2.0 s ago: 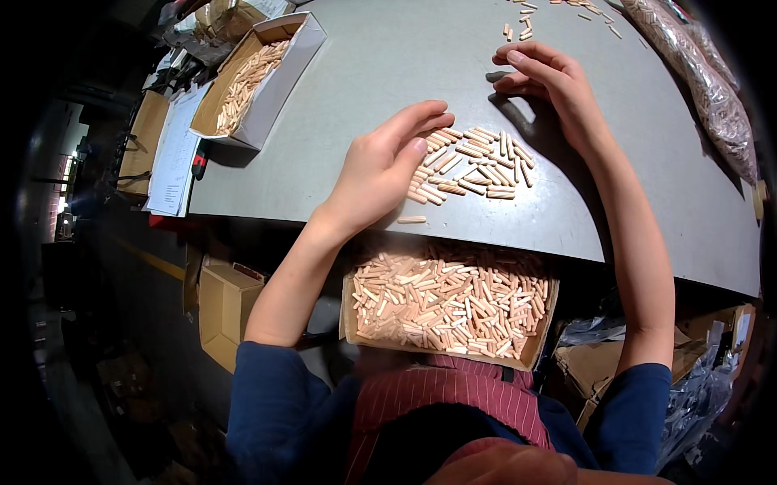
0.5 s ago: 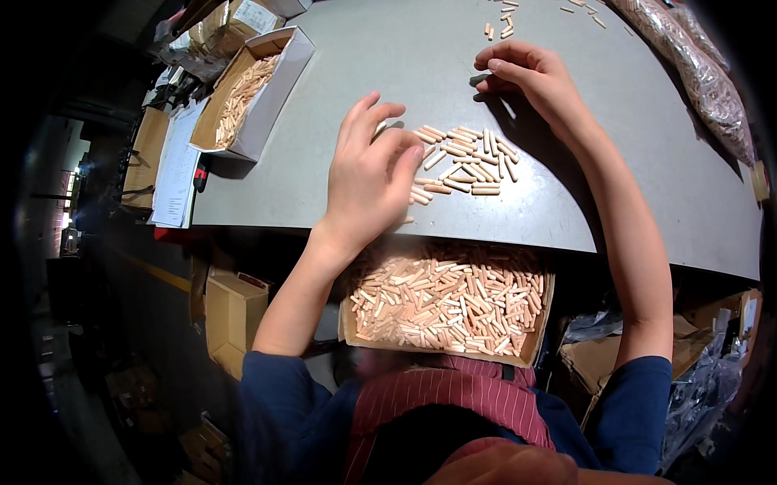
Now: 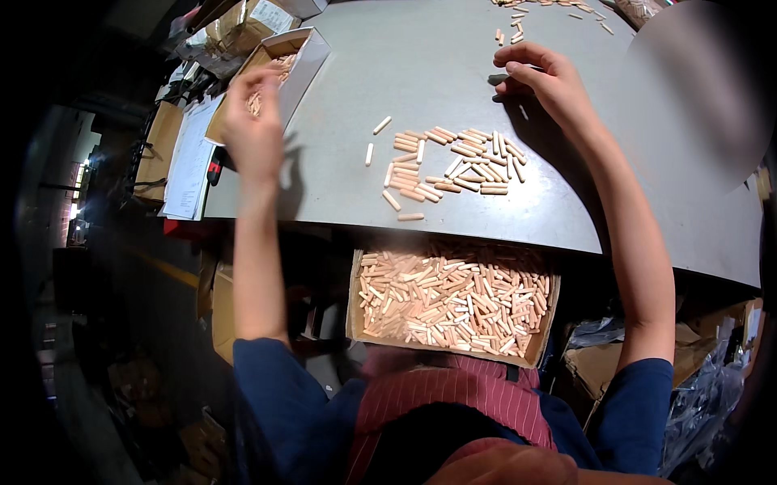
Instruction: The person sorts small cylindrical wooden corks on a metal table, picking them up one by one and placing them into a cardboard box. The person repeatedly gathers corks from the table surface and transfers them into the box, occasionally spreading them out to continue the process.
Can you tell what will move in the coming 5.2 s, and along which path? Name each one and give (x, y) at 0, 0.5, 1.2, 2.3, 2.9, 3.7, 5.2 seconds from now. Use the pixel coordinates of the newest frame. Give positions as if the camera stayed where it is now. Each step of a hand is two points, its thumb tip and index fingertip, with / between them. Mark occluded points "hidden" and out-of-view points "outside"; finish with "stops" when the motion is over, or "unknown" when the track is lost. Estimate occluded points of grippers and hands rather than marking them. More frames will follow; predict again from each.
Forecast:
small bunch of wooden corks: (459, 164) (459, 164) (470, 164) (474, 163) (471, 167) (486, 163) (494, 168)
left hand: (274, 79)/(274, 74) (417, 135)/(411, 106) (438, 137)/(447, 118) (442, 141)/(454, 126) (413, 175)/(435, 152) (436, 145)/(455, 127) (510, 146)/(513, 142)

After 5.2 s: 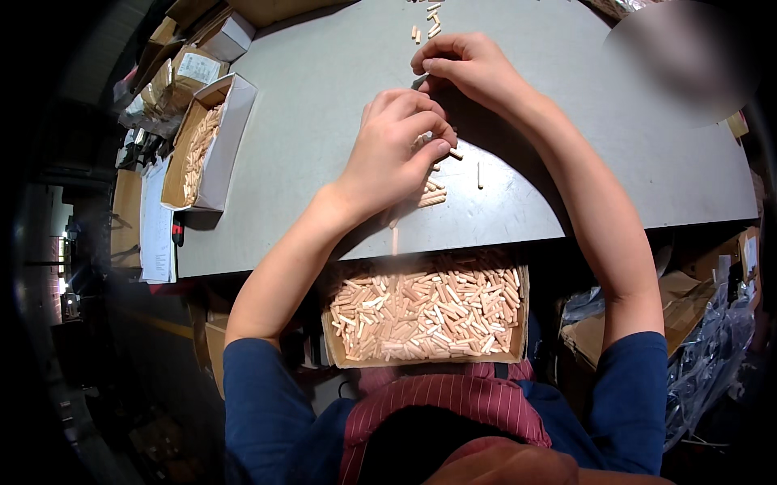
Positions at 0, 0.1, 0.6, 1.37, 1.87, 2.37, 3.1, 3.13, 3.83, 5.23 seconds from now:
small bunch of wooden corks: (433, 172) (433, 171) (429, 168) (418, 172) (414, 193) (430, 198) hidden hidden hidden hidden
left hand: (443, 147)/(446, 141) (443, 143)/(444, 139) (434, 119)/(439, 125) (343, 70)/(368, 77) (222, 114)/(237, 98) (452, 120)/(483, 129) (334, 148)/(402, 166) (318, 139)/(379, 148) (384, 310)/(398, 272) (485, 346)/(514, 314)
right hand: (425, 65)/(414, 67) (423, 64)/(414, 65) (426, 65)/(416, 65) (413, 86)/(402, 86) (369, 123)/(347, 152) (447, 14)/(429, 33) (435, 30)/(427, 40) (434, 29)/(427, 40) (427, 44)/(420, 47) (424, 85)/(421, 51)

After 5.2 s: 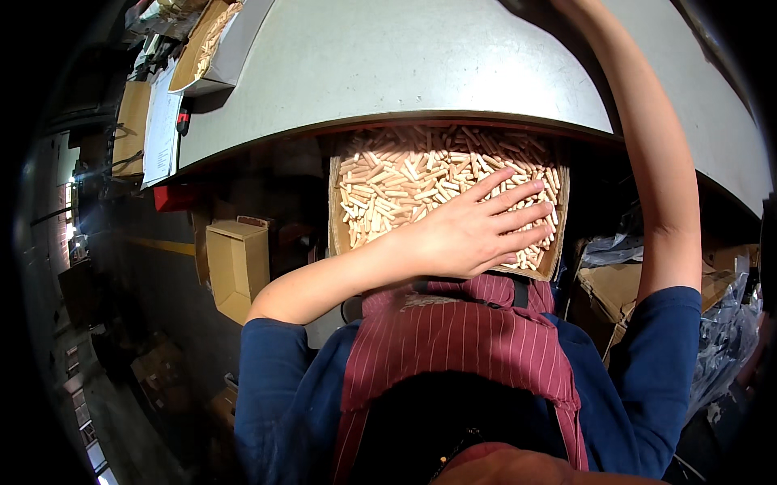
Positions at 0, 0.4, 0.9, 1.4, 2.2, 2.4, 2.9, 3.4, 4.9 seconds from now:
small wooden cork: hidden hidden hidden hidden hidden (537, 215) (508, 198) (506, 210) hidden
left hand: (511, 258)/(547, 227) (494, 259)/(539, 253) (498, 254)/(539, 232) (498, 255)/(536, 236) (538, 248)/(544, 240) (524, 214)/(536, 206) (503, 201)/(509, 168) (503, 215)/(513, 166) (489, 203)/(510, 183)

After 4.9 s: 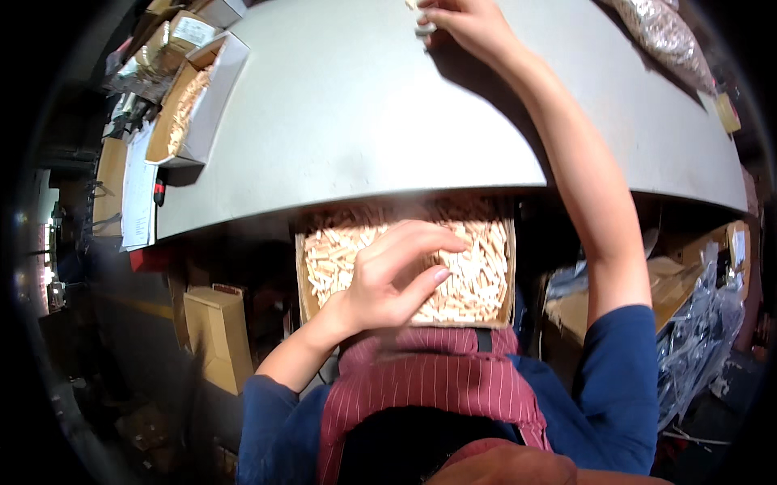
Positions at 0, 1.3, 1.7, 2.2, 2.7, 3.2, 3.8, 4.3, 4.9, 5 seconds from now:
large pile of wooden corks: hidden outside outside outside outside (454, 7) (427, 8) (414, 17) stops
left hand: (437, 266)/(453, 246) (365, 62)/(341, 31) (363, 69)/(344, 35) (358, 60)/(359, 38) (364, 62)/(356, 34) (374, 60)/(361, 28) (349, 53)/(355, 39) (307, 45)/(293, 29) (318, 43)/(301, 31) (316, 44)/(298, 33)
right hand: (423, 19)/(414, 10) outside outside outside (432, 4)/outside outside outside outside outside outside

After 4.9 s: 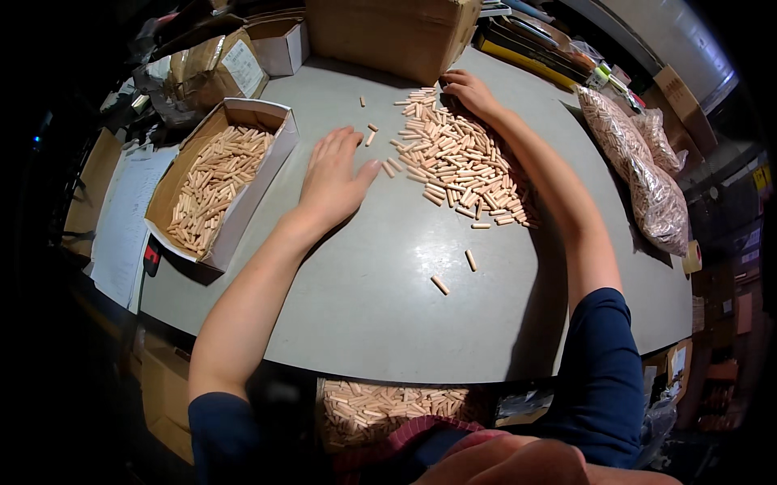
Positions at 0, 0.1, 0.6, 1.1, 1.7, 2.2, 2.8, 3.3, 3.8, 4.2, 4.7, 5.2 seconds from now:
large pile of wooden corks: (461, 158) (459, 157) (459, 161) (453, 167) (452, 167) (441, 187) (452, 160) (465, 166) (457, 167) (457, 167) (467, 174) (478, 176)
left hand: (373, 162)/(357, 135) (371, 163)/(354, 136) (379, 165)/(364, 137) (374, 155)/(363, 130) (348, 140)/(336, 125) (426, 245)/(403, 219) (351, 172)/(331, 141) (423, 184)/(426, 163) (378, 241)/(380, 232) (235, 161)/(230, 136) (431, 262)/(398, 171) (466, 252)/(474, 186)
right hand: (447, 87)/(441, 81) (447, 88)/(438, 86) (438, 95)/(428, 97) (409, 111)/(401, 107) (365, 140)/(350, 124) (485, 219)/(465, 200) (542, 175)/(533, 164) (486, 220)/(488, 177) (484, 227)/(488, 185) (485, 225)/(491, 179) (499, 210)/(518, 164) (476, 244)/(487, 185)

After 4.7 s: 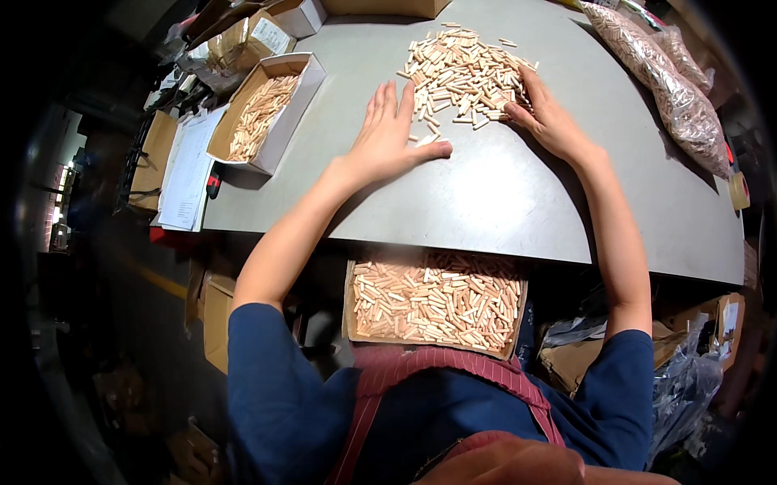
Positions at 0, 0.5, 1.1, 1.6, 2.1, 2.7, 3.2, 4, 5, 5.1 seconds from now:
large pile of wooden corks: (466, 76) (471, 74) (464, 100) (459, 110) stops
small wooden cork: hidden hidden hidden hidden (410, 114) (241, 67) hidden hidden hidden hidden
left hand: (447, 154)/(408, 84) (479, 144)/(478, 88) (450, 193)/(444, 135) (463, 153)/(470, 144) (396, 117)/(408, 112) (245, 80)/(251, 62) (421, 166)/(426, 129) (401, 239)/(369, 176) (401, 214)/(408, 178) (407, 216)/(416, 180)
right hand: (506, 105)/(520, 67) (487, 135)/(491, 87) (459, 179)/(449, 118) (505, 97)/(504, 85) (505, 98)/(505, 84) (511, 101)/(509, 78) (504, 112)/(502, 81) (502, 116)/(501, 83) stops

